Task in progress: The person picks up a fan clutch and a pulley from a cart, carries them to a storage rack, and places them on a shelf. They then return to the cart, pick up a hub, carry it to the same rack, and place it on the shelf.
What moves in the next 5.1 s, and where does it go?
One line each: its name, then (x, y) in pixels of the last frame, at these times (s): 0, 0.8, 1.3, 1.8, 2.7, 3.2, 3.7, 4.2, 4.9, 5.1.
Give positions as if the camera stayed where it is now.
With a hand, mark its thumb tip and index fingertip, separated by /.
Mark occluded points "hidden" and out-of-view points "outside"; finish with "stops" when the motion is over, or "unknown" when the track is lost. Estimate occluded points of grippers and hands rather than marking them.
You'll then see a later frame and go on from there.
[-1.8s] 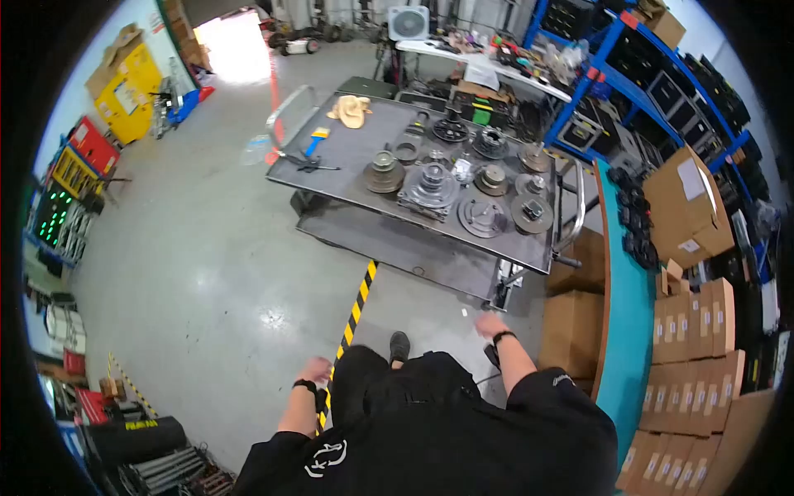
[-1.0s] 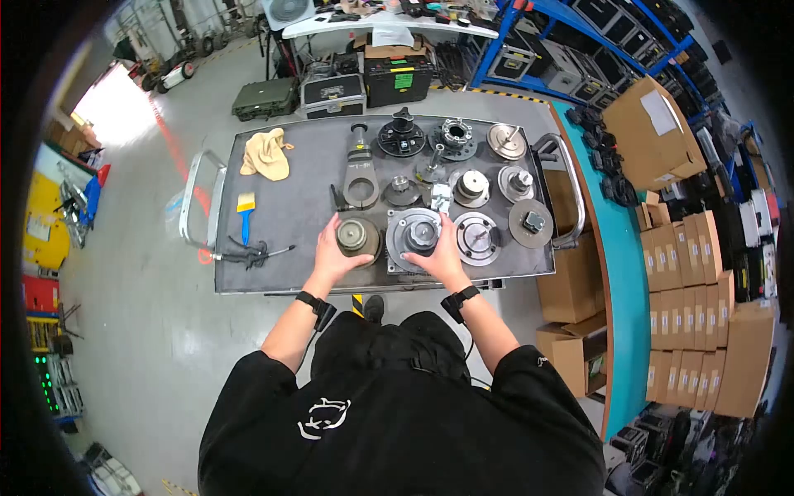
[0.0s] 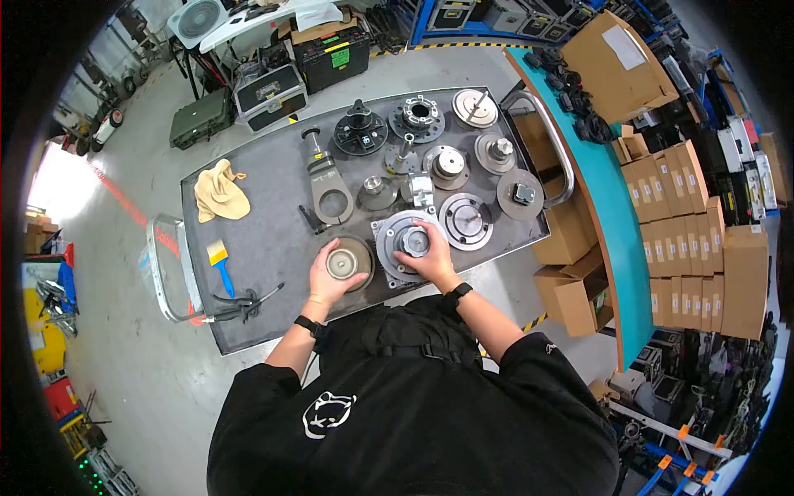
bronze round pulley with wide flange: (345, 263) (322, 261) (310, 270) (329, 274) (364, 279) (467, 316) (554, 387) (590, 413) (630, 427) (640, 422)
left hand: (363, 275)/(339, 244) (341, 275)/(321, 247) (336, 294)/(314, 259) unknown
right hand: (398, 253)/(417, 223) (400, 254)/(419, 224) (405, 256)/(422, 230) (404, 256)/(421, 229) (416, 282)/(402, 282) (526, 344)/(508, 348) (582, 424)/(569, 418) (607, 442)/(600, 439) (640, 447)/(637, 444) (651, 441)/(647, 440)

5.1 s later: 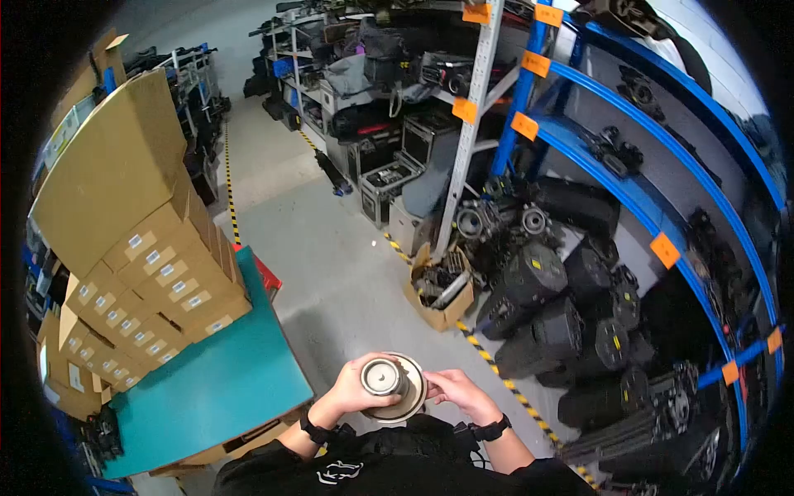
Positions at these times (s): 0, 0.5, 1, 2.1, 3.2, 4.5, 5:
bronze round pulley with wide flange: (386, 382) (346, 247) (286, 176) (251, 115) (249, 88) (295, 48) (312, 45)
left hand: (399, 398)/(395, 365) (357, 244)/(347, 229) (293, 168)/(285, 163) (255, 108)/(251, 107) (251, 84)/(250, 83) (297, 47)/(299, 45) (313, 43)/(315, 42)
right hand: (425, 371)/(420, 384) (369, 240)/(368, 252) (301, 170)/(302, 179) (259, 113)/(259, 118) (255, 87)/(257, 91) (293, 50)/(304, 46) (307, 48)/(319, 43)

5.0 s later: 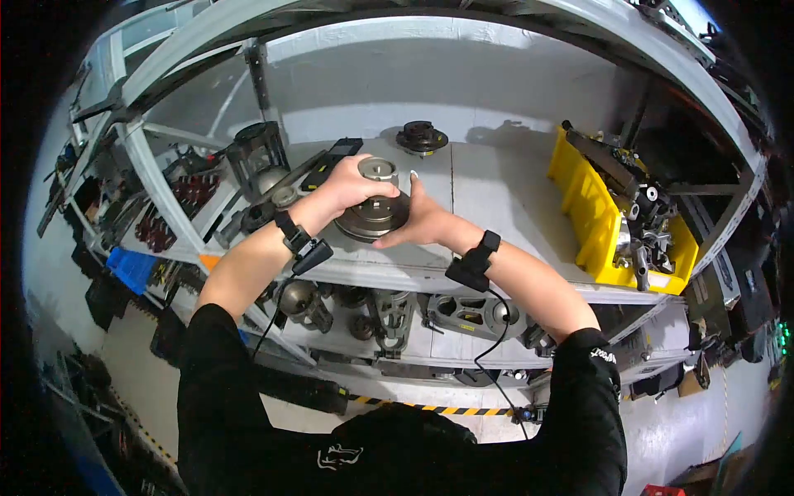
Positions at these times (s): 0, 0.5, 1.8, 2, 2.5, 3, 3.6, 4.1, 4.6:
bronze round pulley with wide flange: (375, 206) (367, 191) (358, 155) (356, 150) (351, 145) (363, 138) (367, 139) (375, 137) (368, 137)
left hand: (395, 191)/(388, 174) (383, 179)/(383, 164) (368, 147)/(369, 134) (366, 143)/(365, 130) (363, 138)/(358, 127) (374, 132)/(370, 117) (381, 129)/(370, 115) (376, 127)/(370, 113) (379, 121)/(381, 105)
right hand: (379, 247)/(417, 174) (358, 222)/(407, 169) (352, 178)/(392, 137) (351, 170)/(390, 132) (349, 162)/(382, 127) (359, 154)/(386, 123) (361, 153)/(390, 125) (360, 169)/(377, 152) (346, 233)/(351, 215)

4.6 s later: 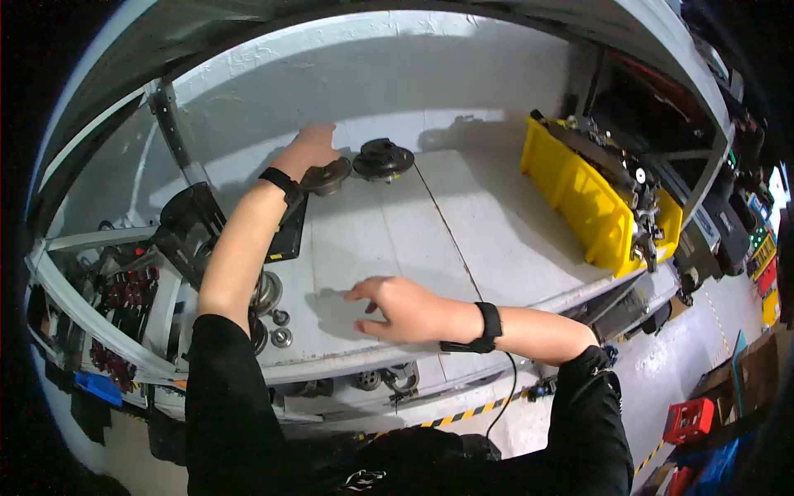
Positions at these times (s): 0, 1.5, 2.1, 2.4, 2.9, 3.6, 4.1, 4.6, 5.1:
left hand: (336, 152)/(332, 131) (581, 413)/(575, 404) (661, 391)/(655, 389) (675, 368)/(671, 366) (681, 338)/(679, 335) (710, 314)/(707, 314) (715, 295)/(714, 295) (720, 285)/(719, 284) (740, 303)/(738, 303)
right hand: (362, 322)/(355, 294) (662, 466)/(654, 471) (701, 429)/(698, 437) (727, 402)/(723, 411) (735, 335)/(732, 338) (745, 317)/(743, 324) (749, 300)/(747, 305) (754, 300)/(753, 305) (760, 315)/(759, 320)

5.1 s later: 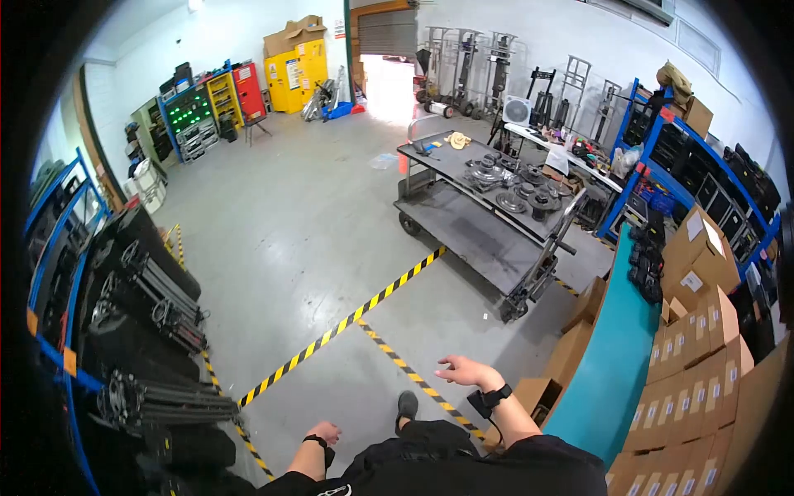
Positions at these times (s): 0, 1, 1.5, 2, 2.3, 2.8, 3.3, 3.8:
silver hub with square base: (483, 180) (483, 180) (483, 180) (485, 181) (483, 182) (482, 181) (474, 158) (464, 156)
left hand: (339, 431)/(337, 434) (351, 251)/(347, 257) (446, 173)/(448, 173) (484, 166)/(493, 158) (486, 166)/(495, 160) (487, 166)/(493, 162) (475, 140)/(484, 137) (460, 136)/(473, 138)
right hand: (436, 375)/(441, 362) (445, 191)/(455, 194) (485, 177)/(494, 188) (497, 182)/(494, 193) (497, 183)/(493, 192) (494, 180)/(495, 193) (486, 158)/(484, 169) (460, 152)/(464, 171)

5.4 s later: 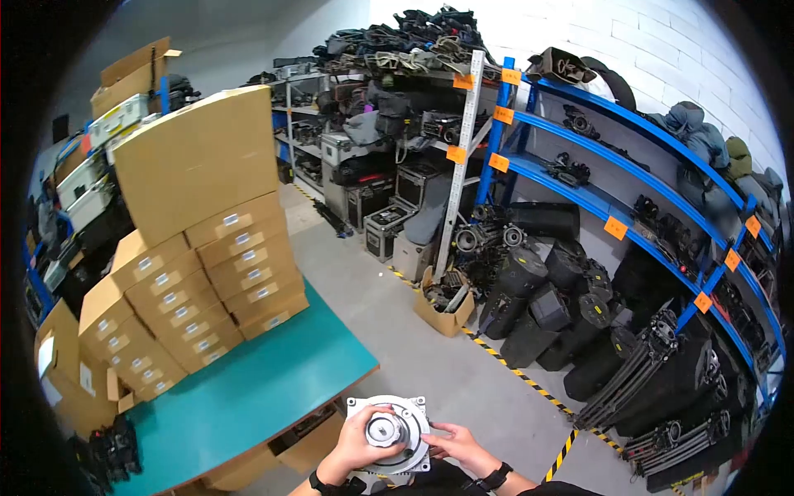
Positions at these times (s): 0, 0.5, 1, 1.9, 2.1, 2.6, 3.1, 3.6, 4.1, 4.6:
silver hub with square base: (387, 433) (426, 302) (410, 240) (342, 180) (330, 168) (292, 161) (268, 153) (264, 142) (257, 138) (264, 121)
left hand: (404, 445)/(392, 414) (438, 303)/(429, 285) (419, 239)/(409, 229) (347, 177)/(339, 173) (335, 165)/(328, 163) (296, 157)/(289, 157) (271, 149)/(266, 148) (266, 139)/(263, 138) (259, 136)/(256, 136) (265, 121)/(264, 119)
right hand: (426, 437)/(433, 427) (451, 311)/(454, 316) (431, 246)/(433, 255) (355, 181)/(359, 189) (342, 169)/(345, 176) (301, 162)/(304, 169) (276, 153)/(279, 160) (271, 143)/(275, 150) (263, 138)/(266, 144) (269, 123)/(273, 126)

